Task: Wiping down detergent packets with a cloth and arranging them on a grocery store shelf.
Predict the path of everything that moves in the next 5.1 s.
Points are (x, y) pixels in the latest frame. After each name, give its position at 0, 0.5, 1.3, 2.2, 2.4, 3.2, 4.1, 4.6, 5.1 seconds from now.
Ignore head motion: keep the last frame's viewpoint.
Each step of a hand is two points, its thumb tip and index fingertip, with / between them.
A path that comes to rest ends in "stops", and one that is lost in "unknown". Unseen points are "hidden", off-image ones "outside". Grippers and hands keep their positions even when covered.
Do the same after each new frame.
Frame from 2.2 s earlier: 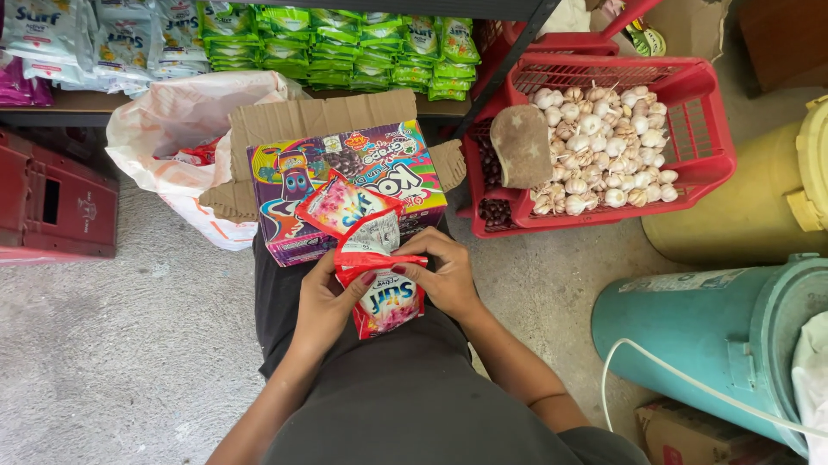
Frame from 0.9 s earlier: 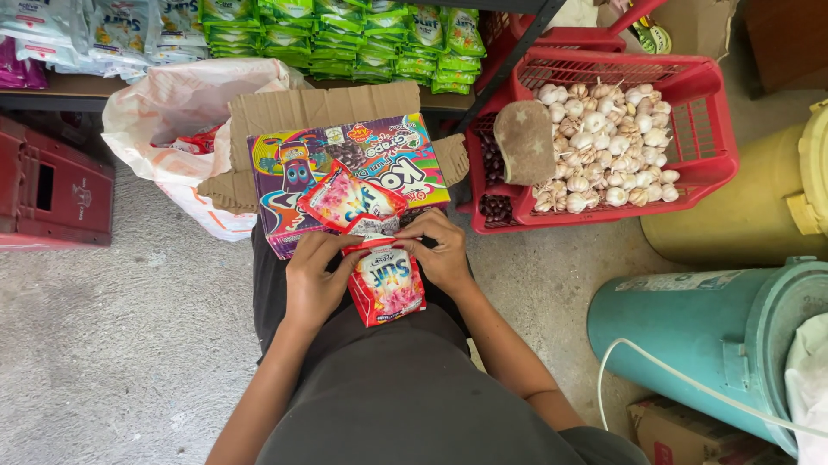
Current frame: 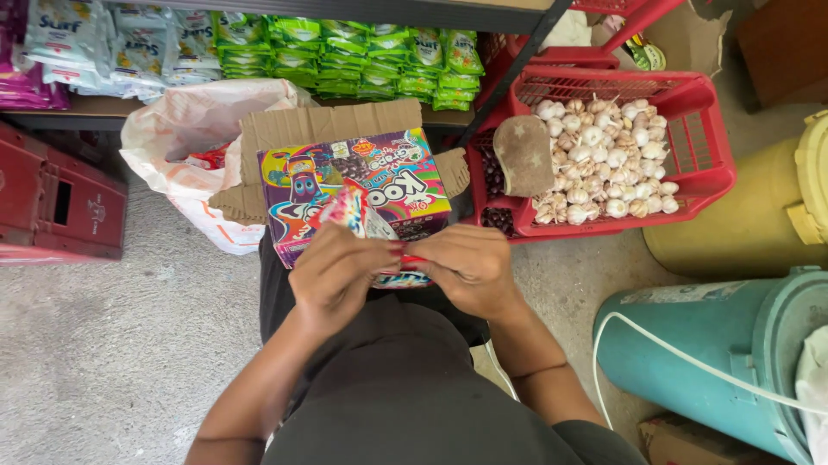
folded strip of red Surf detergent packets: (369, 239) (414, 219) (362, 169) (362, 174) stops
left hand: (390, 264)/(399, 252) (408, 283)/(401, 251) (309, 157)/(291, 143) (341, 181)/(325, 148) (331, 195)/(315, 153) (283, 207)/(274, 191) (367, 157)/(354, 133) (295, 163)/(288, 143) (311, 135)/(313, 126)
right hand: (409, 260)/(405, 255) (427, 141)/(429, 143) (441, 149)/(449, 158) (382, 157)/(391, 137) (407, 157)/(414, 139) (356, 169)/(355, 143) (365, 166)/(361, 140) (363, 166)/(355, 142) (363, 166)/(366, 133)

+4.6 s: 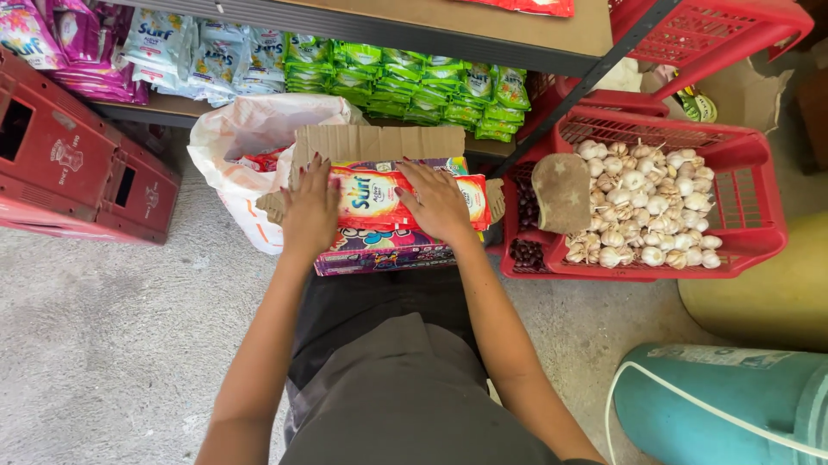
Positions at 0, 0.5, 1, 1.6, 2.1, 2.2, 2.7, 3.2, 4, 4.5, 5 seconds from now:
folded strip of red Surf detergent packets: (388, 199) (393, 198) (398, 195) (404, 201) (407, 196) (409, 192) (398, 194) (395, 192) stops
left hand: (338, 182)/(333, 162) (355, 157)/(358, 148) (379, 171)/(379, 166) (374, 175)/(373, 170) (367, 178)/(365, 170) (366, 178)/(361, 167) (341, 181)/(298, 185) (327, 184)/(311, 192) (306, 173)/(302, 177) (311, 186)/(293, 198) (308, 191)/(298, 198)
right hand: (401, 191)/(397, 167) (401, 191)/(407, 159) (389, 176)/(396, 170) (437, 178)/(439, 179) (479, 171)/(479, 172) (483, 165)/(480, 164) (476, 178)/(483, 176) (481, 175)/(482, 176) (471, 181)/(474, 183) stops

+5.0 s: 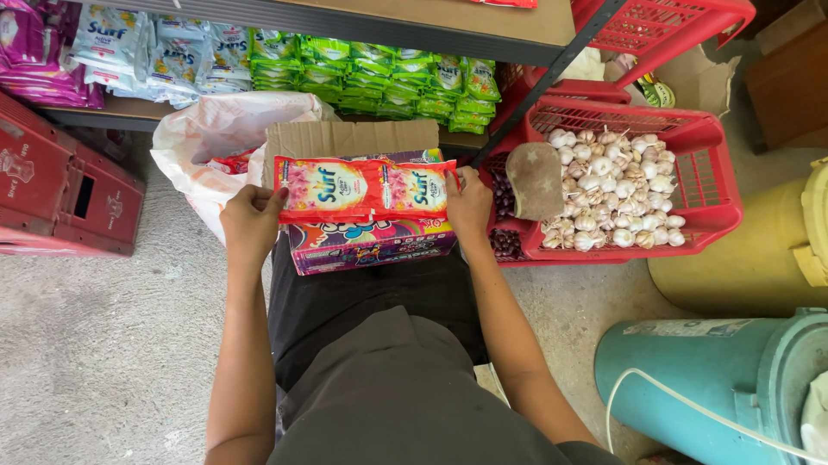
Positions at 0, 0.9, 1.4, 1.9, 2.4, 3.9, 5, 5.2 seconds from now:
left hand: (285, 194)/(274, 201) (279, 175)/(284, 187) (251, 164)/(264, 197) (277, 174)/(279, 197) (277, 153)/(276, 179) (279, 194)/(275, 216) (269, 195)/(274, 208) (270, 169)/(273, 203)

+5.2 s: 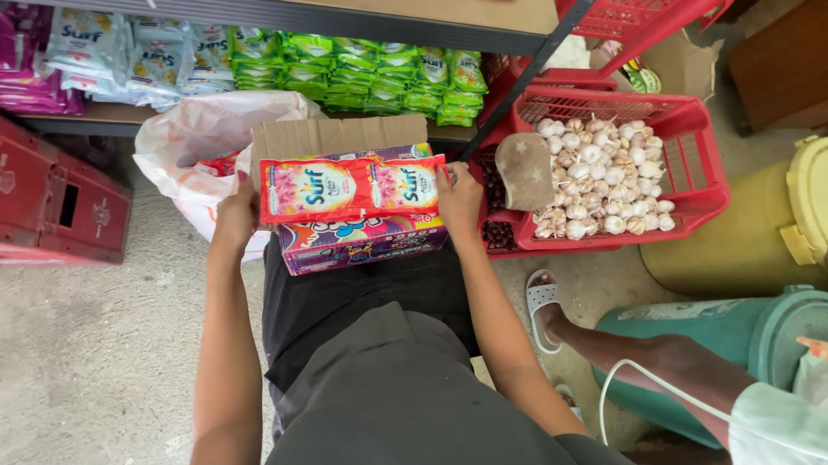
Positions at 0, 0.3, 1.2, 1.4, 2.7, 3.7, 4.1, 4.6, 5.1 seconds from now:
folded strip of red Surf detergent packets: (354, 187) (353, 189) (353, 186) (354, 185) (361, 185) (367, 201) (371, 214) (364, 217) (358, 216)
left hand: (259, 167)/(264, 202) (261, 171)/(264, 202) (268, 176)/(269, 213) (271, 179)/(273, 214) (315, 210)/(276, 200) (371, 191)/(349, 166) (377, 206)/(355, 178) (361, 204)/(338, 184) (362, 195)/(333, 171)
right hand: (439, 172)/(440, 172) (438, 172)/(440, 172) (434, 170)/(439, 168) (423, 163)/(437, 148) (315, 198)/(311, 167) (377, 178)/(384, 159) (378, 185)/(390, 165) (395, 176)/(409, 169) (365, 239)/(369, 196)

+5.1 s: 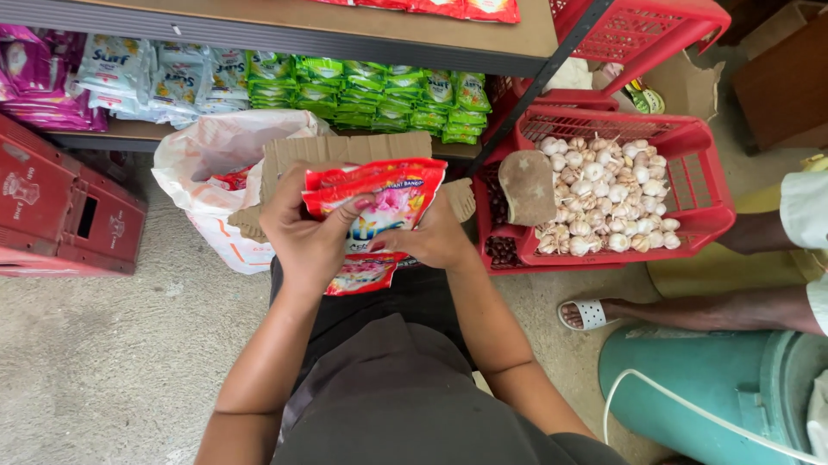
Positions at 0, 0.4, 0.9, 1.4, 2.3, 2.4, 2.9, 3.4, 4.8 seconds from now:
folded strip of red Surf detergent packets: (371, 222) (385, 194) (299, 145) (226, 160) (270, 198) (285, 198) (292, 198) (300, 110) outside
left hand: (376, 201)/(350, 179) (386, 266)/(360, 188) (352, 196)/(287, 157) (200, 148)/(180, 151) (226, 182)/(228, 184) (238, 186)/(245, 188) (224, 181)/(241, 182) (249, 43)/(249, 51) outside
right hand: (378, 245)/(382, 204) (378, 199)/(388, 188) (452, 193)/(389, 170) (407, 216)/(360, 192) (319, 199)/(325, 189) (319, 199)/(326, 190) (322, 201)/(327, 193) (370, 183)/(370, 176) outside/(364, 4)

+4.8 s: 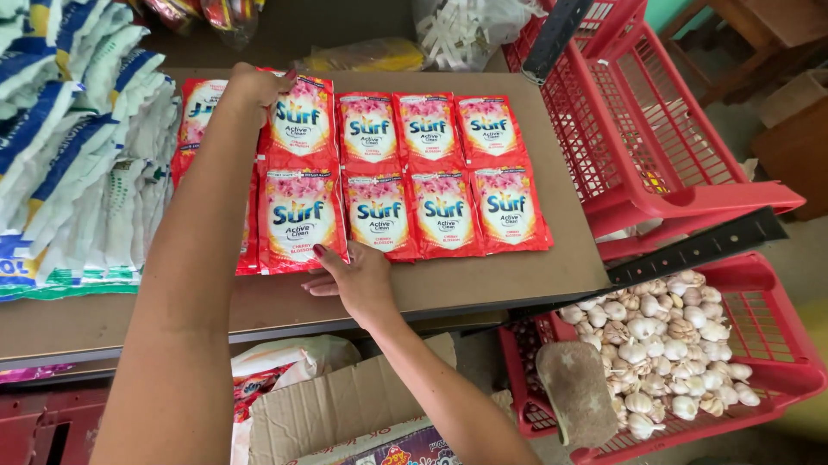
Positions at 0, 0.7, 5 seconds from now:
folded strip of red Surf detergent packets: (300, 174) (300, 183) (262, 204)
left hand: (289, 82)/(280, 88) (335, 122)/(311, 90) unknown
right hand: (319, 251)/(322, 252) (314, 247)/(319, 260) outside

